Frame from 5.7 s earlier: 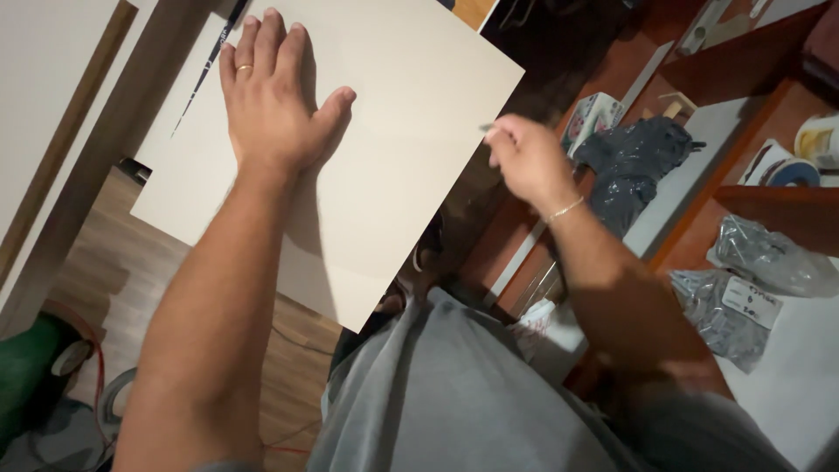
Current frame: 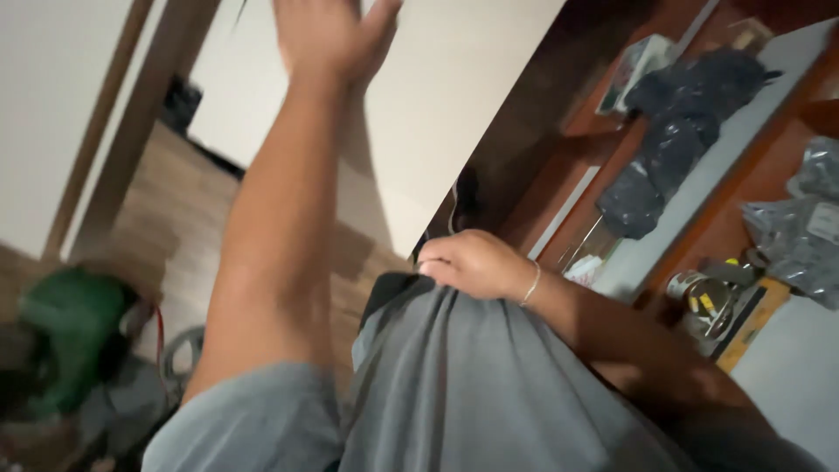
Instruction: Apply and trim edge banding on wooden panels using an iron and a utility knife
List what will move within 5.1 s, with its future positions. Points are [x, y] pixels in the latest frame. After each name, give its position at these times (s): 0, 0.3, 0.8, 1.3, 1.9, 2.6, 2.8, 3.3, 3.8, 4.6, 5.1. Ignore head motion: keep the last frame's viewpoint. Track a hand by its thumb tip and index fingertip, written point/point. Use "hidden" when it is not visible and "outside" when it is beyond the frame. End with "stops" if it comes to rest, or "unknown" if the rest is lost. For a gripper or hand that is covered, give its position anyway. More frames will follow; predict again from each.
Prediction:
red and black utility knife: hidden hidden hidden outside outside outside [588, 5] [611, 54] outside outside outside
left hand: outside/[352, 9] outside [388, 16]/outside [385, 20]/outside [385, 18]/outside [391, 14]/outside [369, 25]/outside [367, 252]/[381, 243] [410, 260]/[420, 246] [376, 262]/[380, 256] [377, 291]/[410, 278]
right hand: [425, 266]/[435, 277] [478, 177]/[472, 136] [578, 32]/outside outside outside [576, 11]/outside [572, 11]/[552, 2] outside outside outside outside

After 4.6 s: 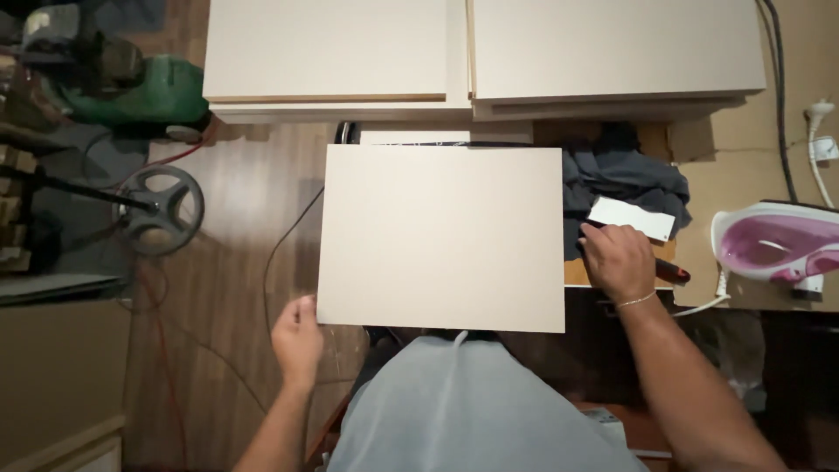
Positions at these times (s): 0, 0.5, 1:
left hand: [305, 298]/[312, 299] [283, 310]/[307, 330] [463, 302]/[440, 245]
right hand: [582, 238]/[585, 229] [585, 263]/[587, 250] [464, 298]/[481, 247]

